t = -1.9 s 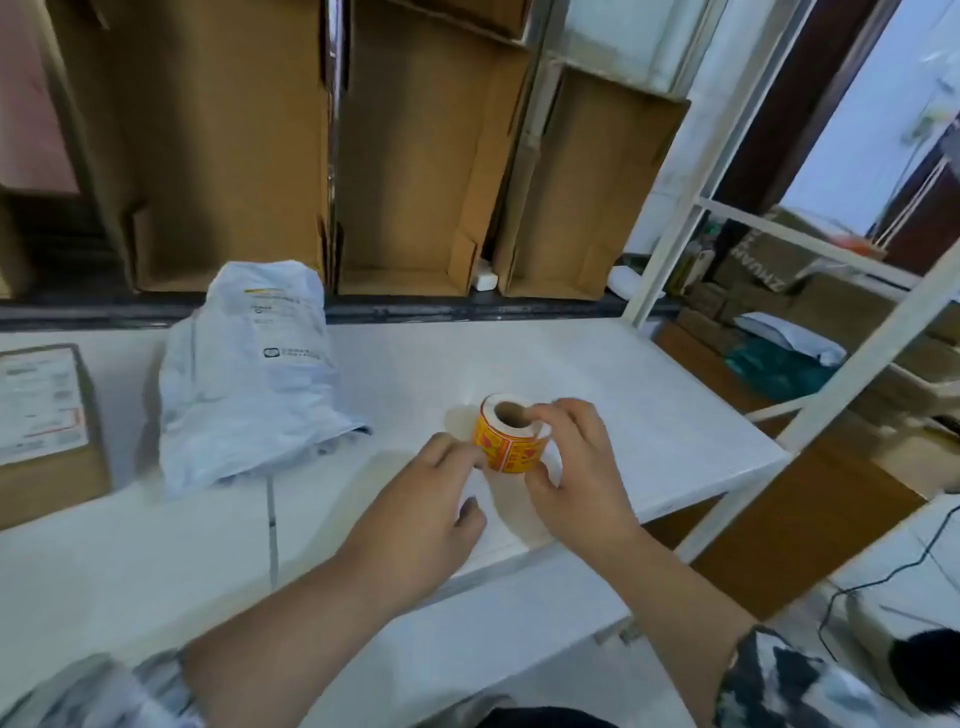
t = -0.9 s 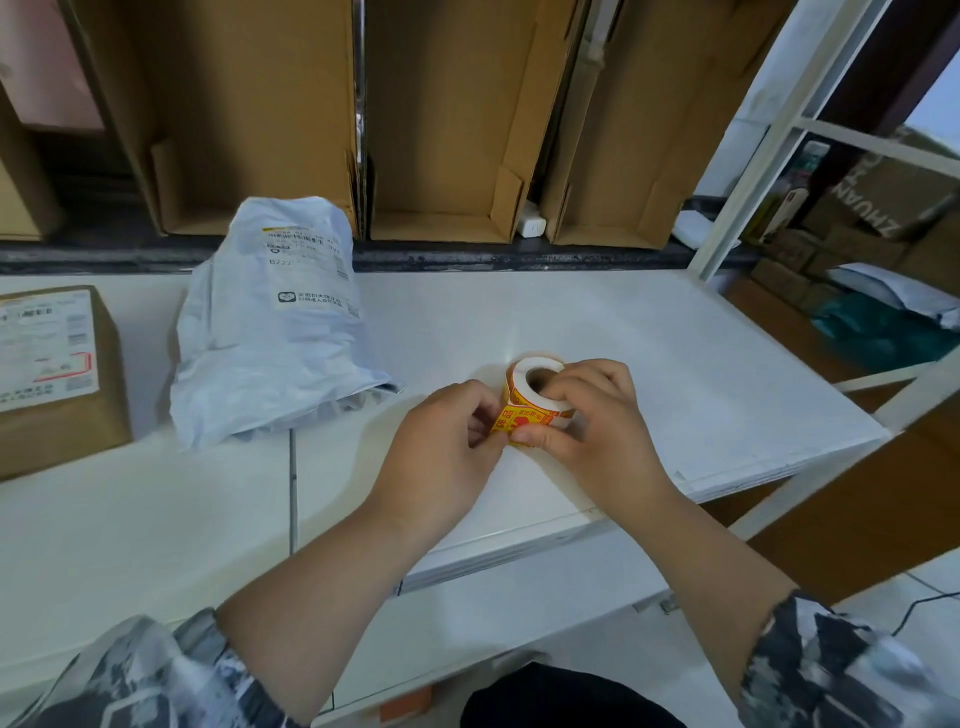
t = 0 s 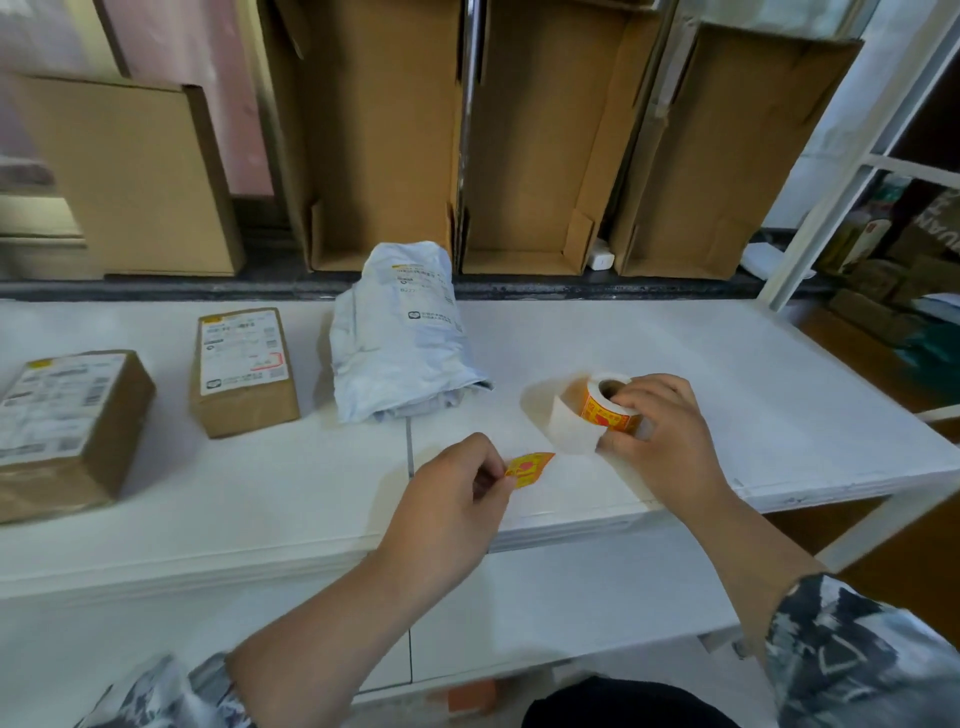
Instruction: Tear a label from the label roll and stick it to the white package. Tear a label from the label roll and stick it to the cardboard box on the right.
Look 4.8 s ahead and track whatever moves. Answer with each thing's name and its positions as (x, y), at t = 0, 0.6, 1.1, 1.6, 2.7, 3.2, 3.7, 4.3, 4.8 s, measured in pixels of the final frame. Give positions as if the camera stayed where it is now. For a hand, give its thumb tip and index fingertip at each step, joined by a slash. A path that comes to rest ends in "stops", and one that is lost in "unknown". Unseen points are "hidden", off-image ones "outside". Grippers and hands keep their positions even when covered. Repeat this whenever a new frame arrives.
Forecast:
yellow and red fragile label: (526, 468) (435, 436) (398, 275) (402, 287) (401, 302) stops
left hand: (504, 485)/(494, 491) (441, 427)/(444, 405) (378, 243)/(388, 257) (373, 255)/(382, 279) (377, 287)/(374, 299) (374, 301)/(385, 290) (372, 319)/(379, 306) (518, 477)/(542, 457) (591, 434)/(599, 393)
right hand: (593, 442)/(604, 411) (459, 413)/(461, 394) (417, 255)/(429, 243) (411, 257)/(421, 254) (411, 281)/(413, 271) (415, 290)/(408, 282) (424, 303)/(412, 285) (562, 428)/(588, 407) (605, 424)/(600, 414)

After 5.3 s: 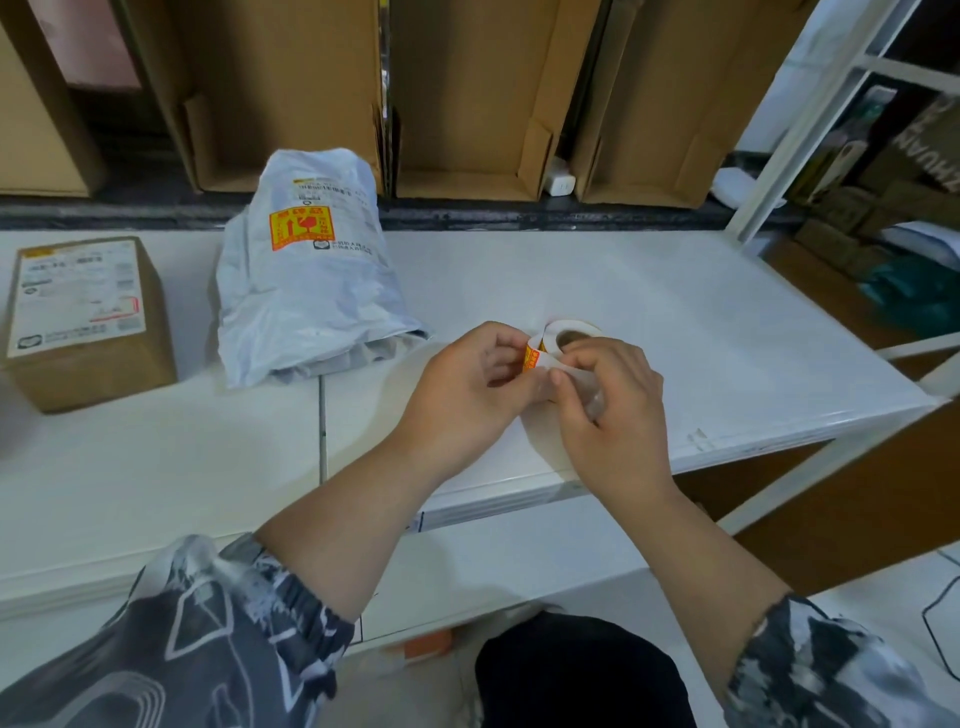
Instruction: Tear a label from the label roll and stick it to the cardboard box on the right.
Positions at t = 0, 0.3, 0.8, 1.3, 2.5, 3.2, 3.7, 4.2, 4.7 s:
yellow and red fragile label: (533, 357) (543, 359) (532, 375) (502, 367) (216, 406) (10, 250) (79, 284) (82, 303) (85, 311)
left hand: (540, 374)/(535, 354) (541, 373)/(560, 368) (527, 372)/(535, 370) (493, 358)/(504, 368) (178, 460)/(180, 469) outside outside (9, 256)/outside (6, 262)/outside
right hand: (558, 377)/(562, 374) (553, 379)/(553, 375) (562, 381)/(558, 372) (566, 381)/(561, 374) (206, 437)/(227, 401) outside (36, 244)/(61, 289) (61, 256)/(91, 298) (64, 261)/(93, 292)

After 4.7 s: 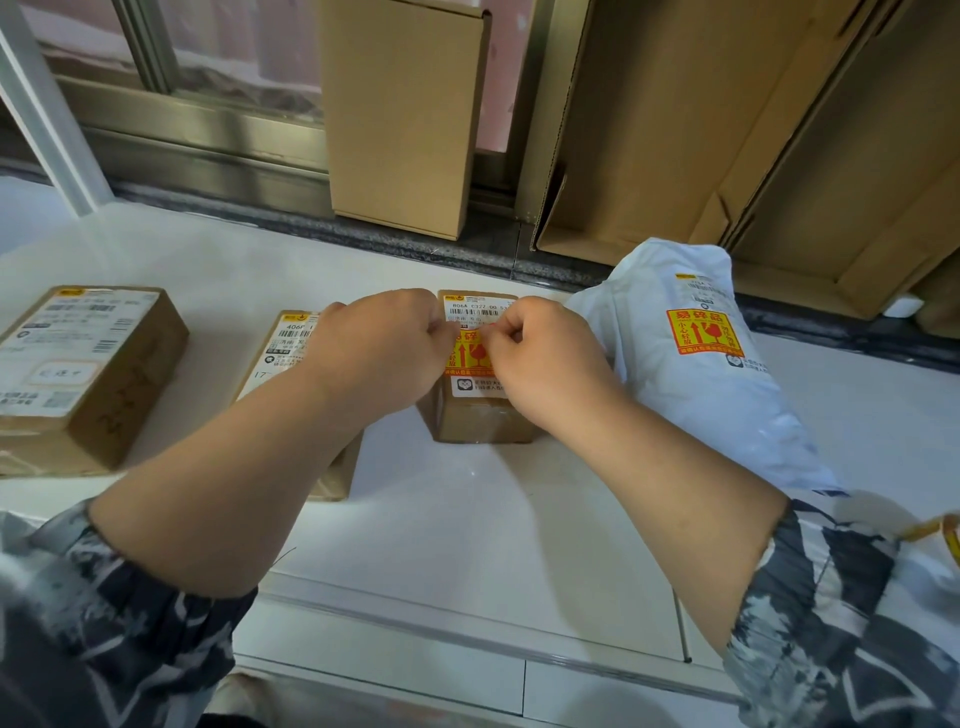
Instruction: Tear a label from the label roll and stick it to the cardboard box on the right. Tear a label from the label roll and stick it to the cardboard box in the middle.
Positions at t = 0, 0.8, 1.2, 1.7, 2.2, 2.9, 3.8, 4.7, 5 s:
roll of yellow and red labels: (945, 540) (945, 540) (945, 540) (945, 540) (945, 540) (906, 536) (893, 537) (877, 544) (883, 547)
yellow and red fragile label: hidden hidden hidden hidden hidden hidden (912, 573) (867, 558) (809, 555)
left hand: (458, 313)/(435, 345) (459, 321)/(436, 345) (457, 321)/(432, 344) (449, 334)/(452, 328) (466, 326)/(472, 297) (862, 613)/(887, 545) (947, 619)/(928, 551) (836, 580)/(847, 577) (791, 577)/(808, 580)
right hand: (489, 318)/(493, 346) (487, 321)/(493, 339) (484, 324)/(492, 338) (486, 335)/(480, 334) (526, 316)/(506, 298) (921, 597)/outside (958, 617)/outside outside outside

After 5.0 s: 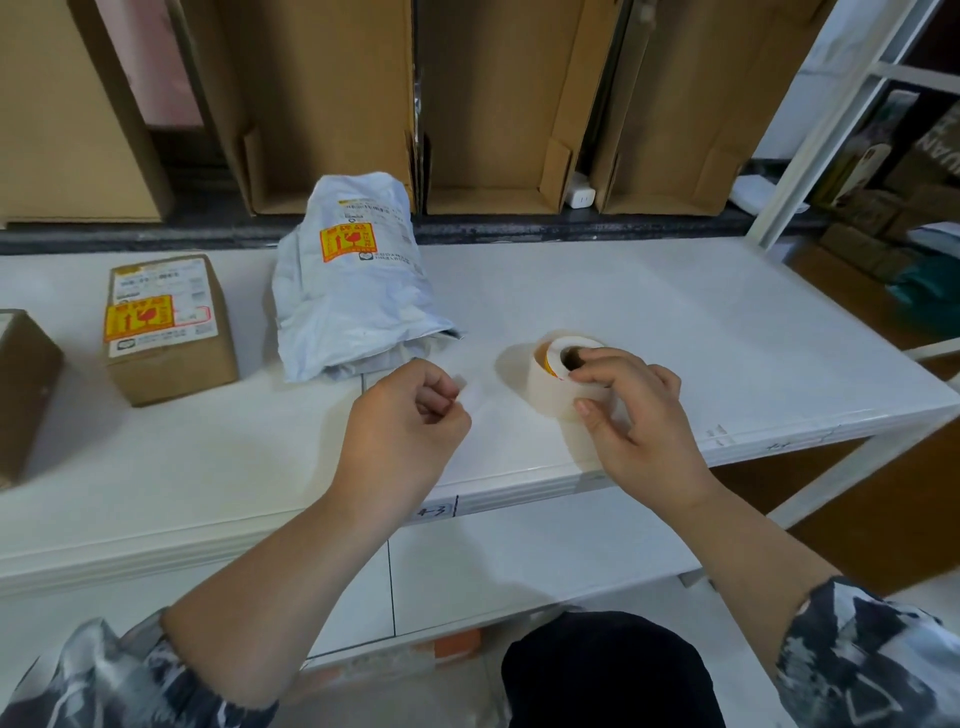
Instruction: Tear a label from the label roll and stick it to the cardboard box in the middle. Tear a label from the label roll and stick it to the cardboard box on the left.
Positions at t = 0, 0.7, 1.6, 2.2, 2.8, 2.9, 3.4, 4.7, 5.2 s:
roll of yellow and red labels: (570, 375) hidden hidden hidden hidden hidden hidden (563, 358) (565, 355)
yellow and red fragile label: (454, 386) (112, 452) outside outside outside outside outside outside outside
left hand: (450, 408)/(453, 403) (54, 507)/(55, 506) outside outside outside outside outside (316, 475)/(347, 476) (481, 419)/(509, 387)
right hand: (585, 405)/(576, 381) (87, 455)/(108, 403) outside outside outside outside outside (516, 395)/(541, 368) (555, 385)/(547, 369)

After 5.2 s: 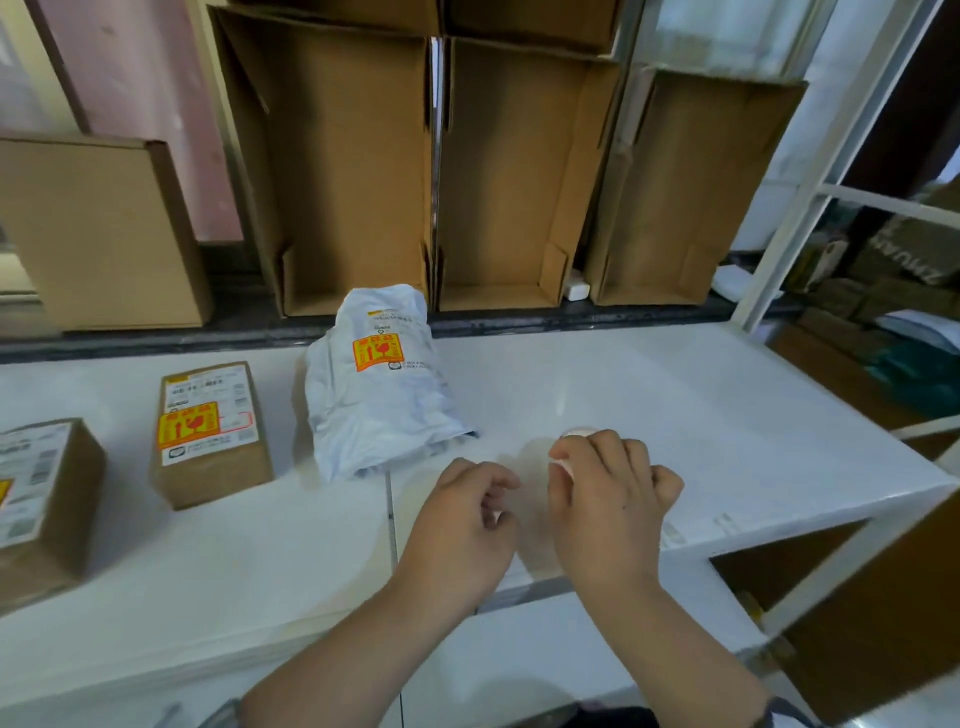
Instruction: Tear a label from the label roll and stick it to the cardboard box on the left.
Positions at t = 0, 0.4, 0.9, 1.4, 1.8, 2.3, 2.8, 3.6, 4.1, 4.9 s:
roll of yellow and red labels: (574, 450) (579, 464) (576, 476) (577, 474) (580, 477) (580, 476) (578, 479) (577, 482) (577, 482) hidden
yellow and red fragile label: hidden hidden (549, 491) (548, 484) (558, 493) (559, 486) (528, 476) (496, 518) (434, 518) outside
left hand: (500, 515)/(525, 483) (569, 499)/(557, 419) (580, 511)/(545, 449) (561, 505)/(547, 480) (569, 504)/(551, 489) (557, 496)/(547, 498) (517, 483)/(513, 493) (475, 529)/(482, 524) (404, 533)/(398, 509) outside
right hand: (566, 479)/(559, 464) (586, 494)/(572, 487) (578, 503)/(578, 490) (577, 503)/(581, 499) (580, 505)/(581, 501) (579, 506)/(583, 501) (583, 505)/(588, 506) (545, 527)/(555, 515) (432, 534)/(446, 517) outside

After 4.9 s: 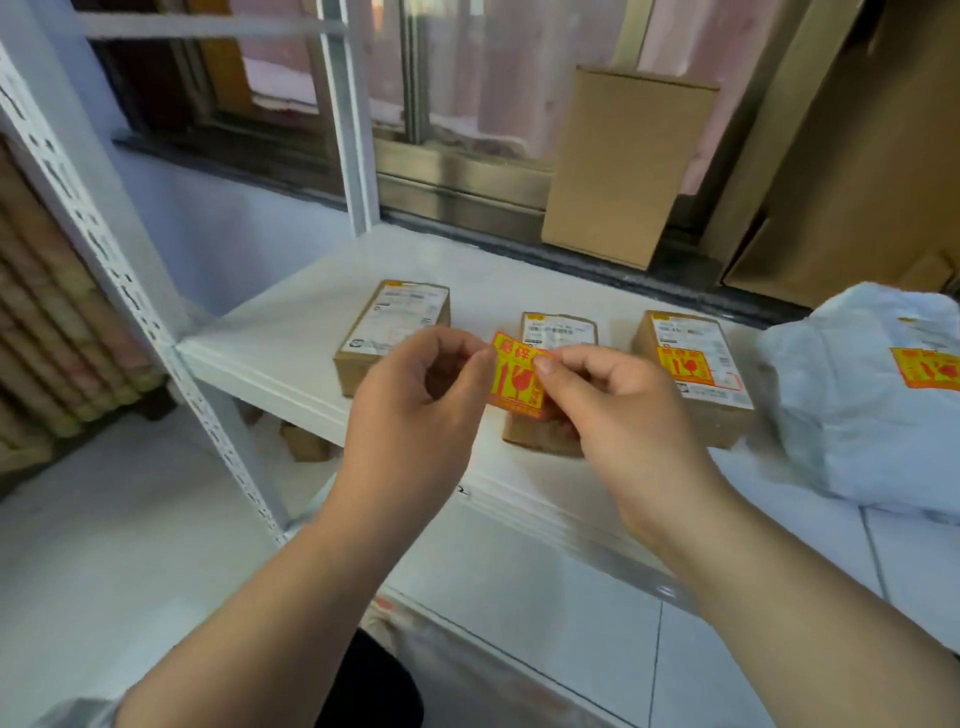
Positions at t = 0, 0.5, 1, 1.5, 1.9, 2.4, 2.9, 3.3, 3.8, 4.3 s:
yellow and red fragile label: (516, 375) (384, 289) (386, 325) (386, 332) (384, 336) (385, 335) (386, 337) (379, 336) (386, 335) (386, 327)
left hand: (484, 354)/(491, 367) (368, 263)/(370, 288) (368, 301)/(376, 323) (368, 303)/(372, 331) (368, 307)/(370, 332) (372, 309)/(370, 334) (368, 312)/(366, 323) (356, 318)/(376, 317) (356, 335)/(371, 322) (352, 334)/(365, 319)
right hand: (542, 360)/(524, 370) (402, 269)/(417, 257) (409, 302)/(411, 288) (405, 309)/(406, 297) (403, 314)/(404, 302) (405, 315)/(406, 303) (404, 317)/(404, 306) (392, 329)/(390, 328) (396, 340)/(401, 317) (420, 335)/(422, 308)

